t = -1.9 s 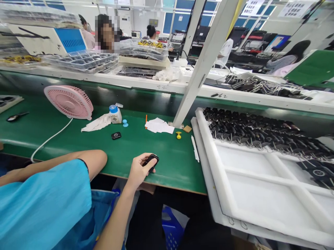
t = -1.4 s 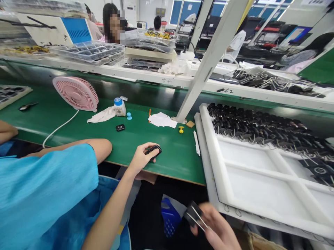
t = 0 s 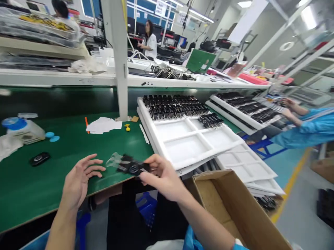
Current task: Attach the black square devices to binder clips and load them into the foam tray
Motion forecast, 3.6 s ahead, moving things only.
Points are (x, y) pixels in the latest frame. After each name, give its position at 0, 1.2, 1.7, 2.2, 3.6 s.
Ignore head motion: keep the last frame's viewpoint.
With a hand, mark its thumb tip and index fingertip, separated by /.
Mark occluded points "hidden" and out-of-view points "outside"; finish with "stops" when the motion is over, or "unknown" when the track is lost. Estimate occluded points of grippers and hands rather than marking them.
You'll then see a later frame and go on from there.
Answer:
black square device: (134, 168) (196, 124) stops
black square device: (40, 159) (40, 159) (39, 162) (109, 161) (110, 163)
black binder clip: (124, 163) (193, 121) stops
black binder clip: (145, 169) (199, 127) stops
left hand: (83, 162)/(95, 155) (76, 162)/(76, 155) (46, 159)/(39, 158) (115, 162)/(111, 157) (114, 163)/(112, 158)

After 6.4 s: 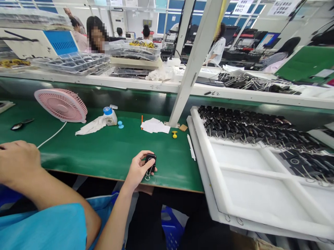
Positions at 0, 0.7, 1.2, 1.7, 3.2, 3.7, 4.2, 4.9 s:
black square device: (151, 160) (154, 161) (155, 163) (158, 173) (325, 167) (288, 159) stops
black square device: hidden hidden hidden hidden (133, 138) (133, 138) (131, 139) (151, 152)
black binder clip: (149, 169) (147, 163) (148, 164) (150, 170) (305, 155) (282, 153) stops
black binder clip: hidden hidden (178, 177) (169, 173) hidden (294, 167) stops
left hand: (156, 159)/(153, 155) (159, 163)/(156, 156) (158, 164)/(159, 158) (160, 171)/(162, 166) (157, 163)/(156, 156) (150, 153)/(150, 150) (133, 139)/(129, 136) (155, 155)/(152, 150)

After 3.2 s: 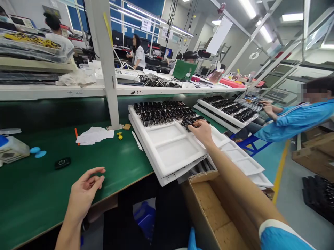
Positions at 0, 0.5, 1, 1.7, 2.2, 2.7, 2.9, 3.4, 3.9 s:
black square device: (192, 125) (182, 127) stops
black square device: (63, 163) (63, 163) (62, 168) (93, 169) (97, 172) (93, 173) (91, 176) (89, 177) (94, 178)
black binder clip: (186, 122) (179, 125) stops
black binder clip: hidden hidden hidden hidden hidden (171, 209) (124, 198) (109, 169) (106, 172)
left hand: (104, 176)/(102, 169) (93, 170)/(93, 166) (66, 165)/(59, 165) (100, 169)/(96, 166) (104, 171)/(101, 167) (99, 172)/(99, 168) (96, 174)/(95, 169) (95, 175)/(94, 169) (101, 176)/(99, 171)

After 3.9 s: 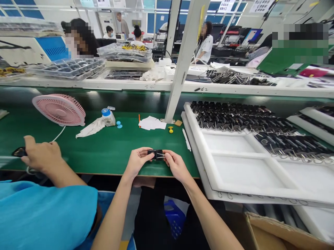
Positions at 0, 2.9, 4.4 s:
black square device: (152, 154) (154, 154) (188, 169)
black binder clip: (159, 154) (146, 156) (175, 162)
left hand: (155, 155)/(154, 151) (155, 154)/(153, 150) (145, 147)/(147, 149)

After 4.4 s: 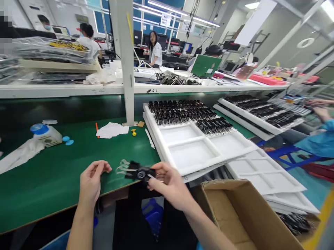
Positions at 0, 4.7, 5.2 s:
black square device: (142, 174) (192, 130) (192, 130)
black binder clip: (133, 169) (189, 127) (189, 127)
black binder clip: (151, 174) (195, 134) (195, 134)
left hand: (102, 162)/(107, 163) (100, 153)/(96, 150) (103, 154)/(101, 150)

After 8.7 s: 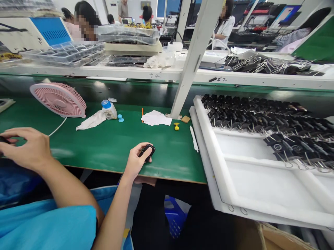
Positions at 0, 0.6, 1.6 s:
left hand: (153, 148)/(152, 147) (154, 149)/(152, 144) (156, 154)/(156, 148)
right hand: outside/(1, 129) (6, 139)/(13, 133) (174, 195)/(173, 214)

